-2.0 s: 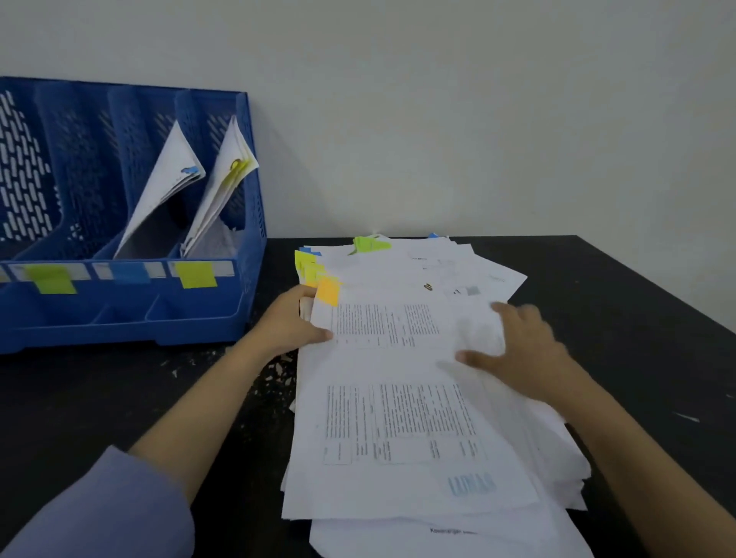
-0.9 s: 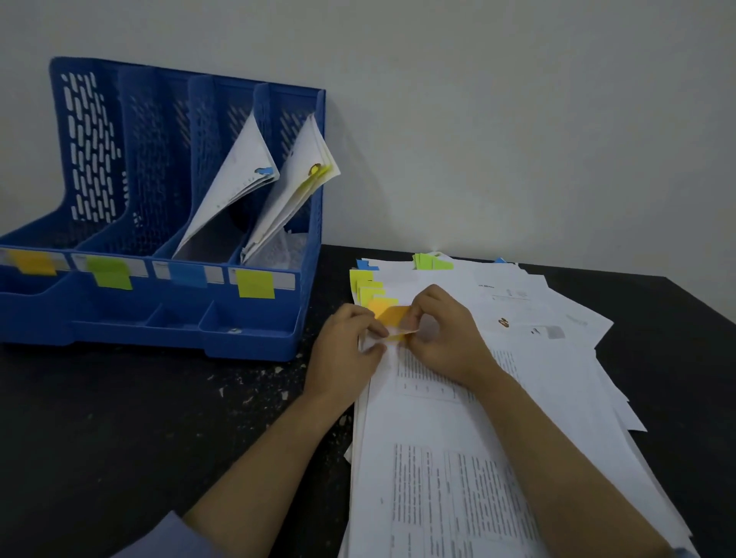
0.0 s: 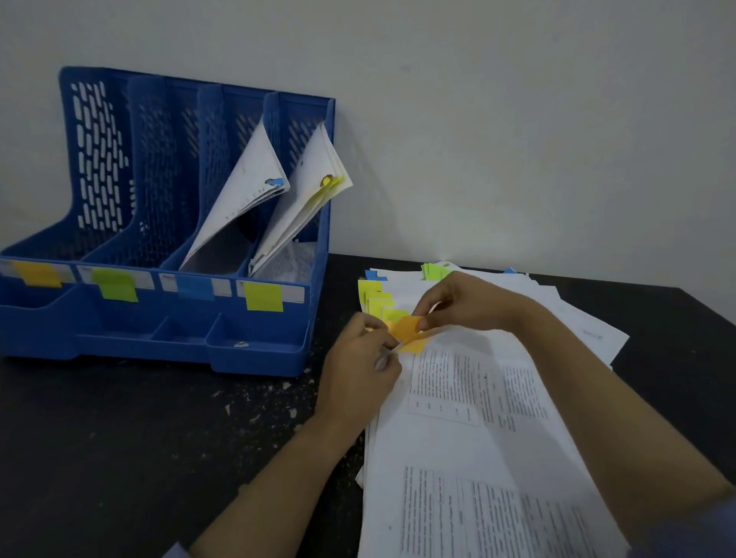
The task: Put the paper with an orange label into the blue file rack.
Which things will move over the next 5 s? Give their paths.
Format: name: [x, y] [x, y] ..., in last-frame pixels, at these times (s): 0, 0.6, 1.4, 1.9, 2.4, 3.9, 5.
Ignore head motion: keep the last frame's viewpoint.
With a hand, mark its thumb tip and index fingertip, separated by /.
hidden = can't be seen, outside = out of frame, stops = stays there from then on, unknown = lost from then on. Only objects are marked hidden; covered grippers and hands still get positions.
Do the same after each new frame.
orange-labeled papers with dense text: [477, 451] [475, 457] [477, 465] [476, 464] [493, 481] [203, 405] [141, 304]
left hand: [392, 353]/[396, 346] [396, 369]/[397, 373] [391, 377]/[398, 378] [389, 358]/[390, 355] [437, 346]/[441, 341] [43, 210]/[14, 200] [18, 252]/[19, 232]
right hand: [417, 324]/[412, 325] [400, 331]/[389, 320] [398, 324]/[391, 322] [404, 296]/[412, 312] [427, 293]/[432, 301] [326, 296]/[343, 285] [240, 266]/[252, 235]

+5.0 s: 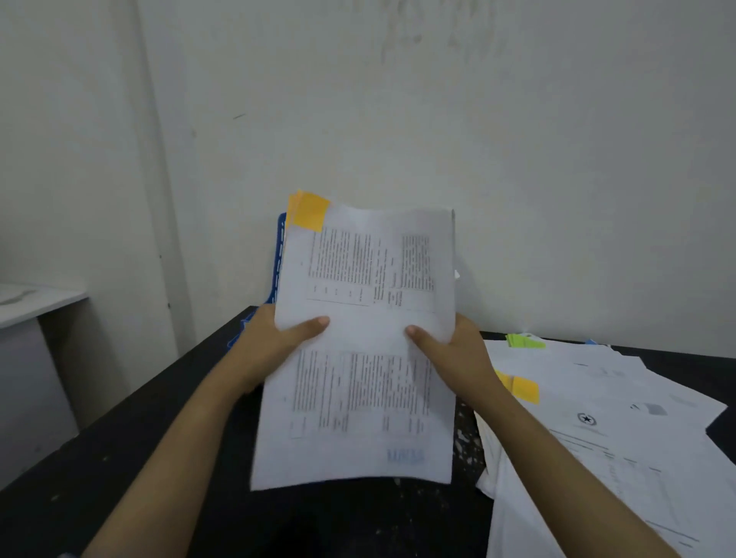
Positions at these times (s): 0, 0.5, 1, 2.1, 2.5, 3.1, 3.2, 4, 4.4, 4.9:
orange-labeled papers with dense text: [362, 343] [251, 253] [222, 215] [275, 265] [282, 269] [276, 280] [275, 281] [283, 286] [302, 280] [295, 276]
left hand: [323, 315]/[323, 306] [214, 227]/[207, 212] [199, 201]/[203, 202] [256, 274]/[260, 267] [262, 231]/[265, 249] [250, 259]/[257, 275] [248, 263]/[254, 279] [276, 260]/[263, 253] [314, 279]/[292, 252] [427, 324]/[436, 324]
right hand: [408, 324]/[411, 308] [432, 337]/[440, 325] [402, 359]/[421, 330] [401, 366]/[417, 330] [402, 366]/[418, 330] [402, 367]/[418, 331] [403, 367]/[418, 331] [402, 365]/[419, 329] [410, 352]/[423, 327] [499, 369]/[494, 374]

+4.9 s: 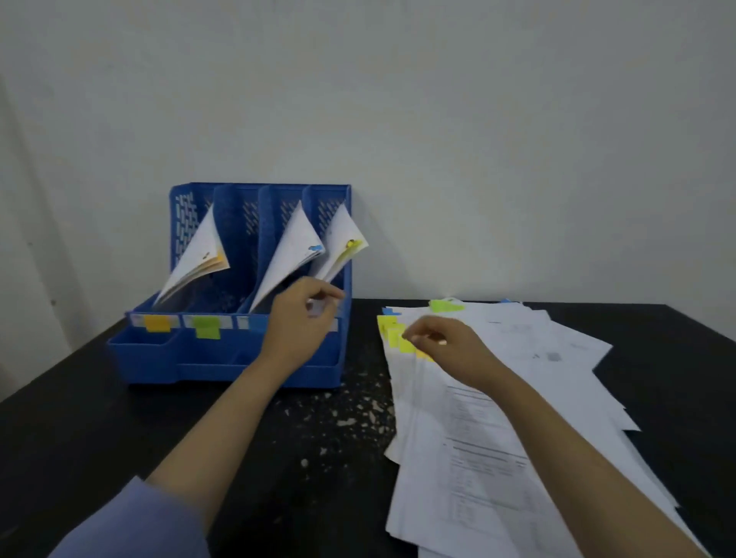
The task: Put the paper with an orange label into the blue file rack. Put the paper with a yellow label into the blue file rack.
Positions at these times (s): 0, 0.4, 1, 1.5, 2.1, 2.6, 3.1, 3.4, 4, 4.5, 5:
orange-labeled papers with emblem and tables: [489, 449] [508, 454] [510, 482] [506, 477] [502, 460] [530, 487] [528, 493] stops
left hand: [333, 298]/[342, 296] [432, 364]/[440, 354] [443, 371]/[439, 349] [442, 358]/[437, 347] [431, 349]/[436, 336] [443, 367]/[438, 343] [432, 357]/[433, 339] [433, 363]/[444, 361] [467, 379]/[456, 380] [444, 351]/[442, 346] [447, 375]/[439, 352]
right hand: [410, 337]/[404, 342] [511, 420]/[505, 383] [521, 397]/[520, 369] [520, 389]/[525, 369] [549, 372]/[546, 371] [564, 382]/[551, 376] [541, 399]/[539, 384] [540, 397]/[542, 391] [533, 402]/[539, 385] [533, 391]/[531, 390] [506, 402]/[514, 378]

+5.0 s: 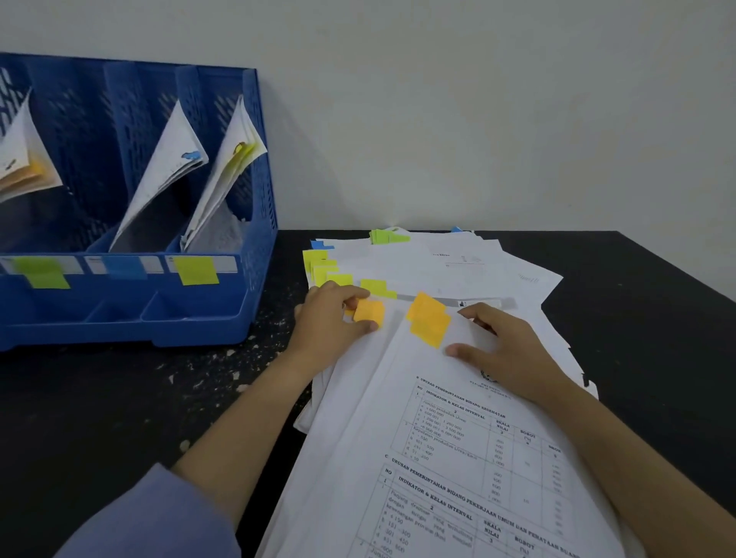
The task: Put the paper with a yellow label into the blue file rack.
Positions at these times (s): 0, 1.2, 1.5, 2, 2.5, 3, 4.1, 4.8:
orange-labeled papers with emblem and tables: [460, 458] [472, 449] [472, 450] [473, 453] [473, 449] [472, 447] [472, 450] [471, 453]
left hand: [379, 319]/[372, 291] [367, 311]/[359, 294] [382, 299]/[376, 307] [369, 288]/[383, 295] [381, 316]/[367, 310] [365, 303]/[363, 293] [378, 316]/[364, 300] [400, 330]/[377, 319]
right hand: [445, 347]/[455, 320] [477, 318]/[467, 308] [477, 319]/[473, 316] [478, 317]/[477, 315] [485, 316]/[473, 313] [484, 315]/[479, 315] [481, 320]/[475, 318] [481, 324]/[464, 316]

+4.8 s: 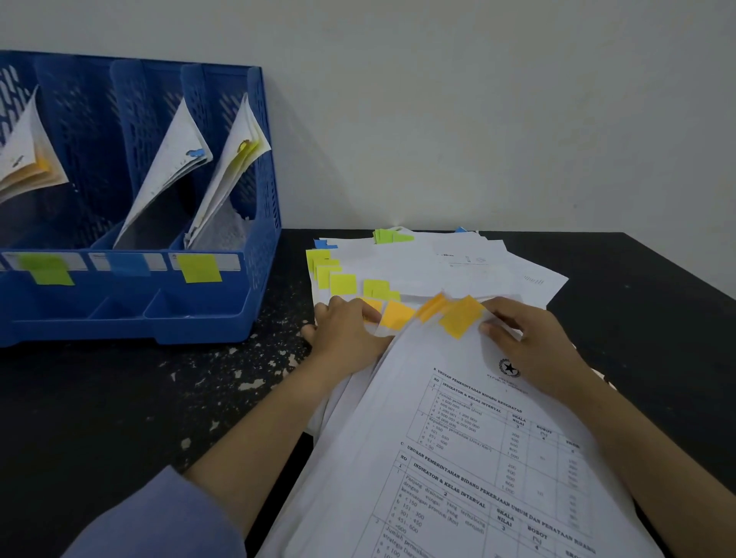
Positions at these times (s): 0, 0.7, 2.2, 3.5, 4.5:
orange-labeled papers with emblem and tables: [474, 454] [472, 451] [460, 386] [411, 256] [78, 245]
left hand: [403, 330]/[380, 319] [374, 306]/[365, 295] [384, 256]/[383, 237] [348, 216]/[312, 170] outside
right hand: [484, 324]/[467, 316] [484, 321]/[483, 307] [529, 278]/[570, 245] [460, 232]/[497, 200] [181, 217]/[194, 184]

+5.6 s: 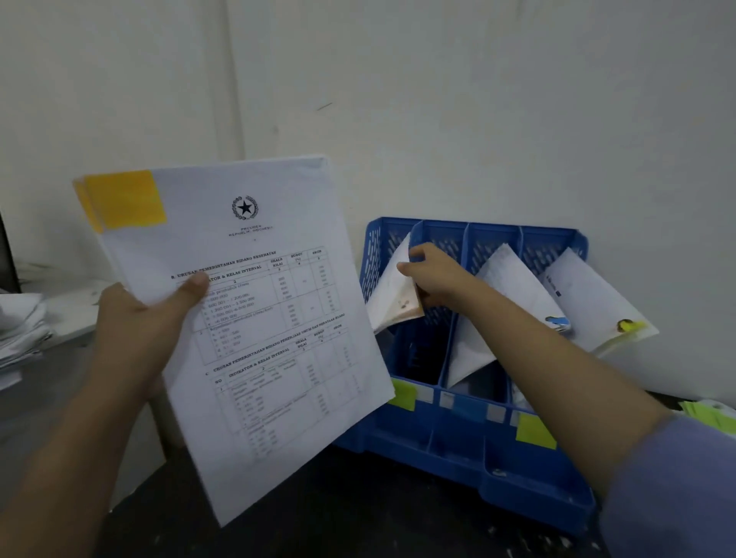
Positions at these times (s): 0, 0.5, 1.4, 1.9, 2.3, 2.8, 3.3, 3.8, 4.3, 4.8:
orange-labeled papers with dense text: [391, 301] [366, 293] [380, 287] [386, 284] [376, 285] [379, 282] [389, 282] [389, 282] hidden hidden
orange-labeled papers with emblem and tables: [259, 328] [232, 264] [302, 271] [338, 274] [330, 259] [331, 266] [341, 272] [350, 261] [354, 297] [364, 305]
left hand: [207, 272]/[198, 264] [169, 214]/[155, 214] [257, 226]/[250, 216] [308, 219]/[315, 234] [302, 205]/[300, 230] [288, 186]/[282, 191] [300, 198]/[294, 208] [300, 198]/[294, 213] [321, 238]/[318, 249] [343, 259]/[338, 243]
right hand: [399, 261]/[403, 258] [377, 260]/[352, 234] [385, 213]/[337, 249] [366, 293]/[366, 259] [370, 280]/[363, 247] [377, 276]/[371, 249] [327, 343]/[322, 318] [330, 327]/[331, 306] [366, 332]/[364, 311] [613, 378]/[650, 354]

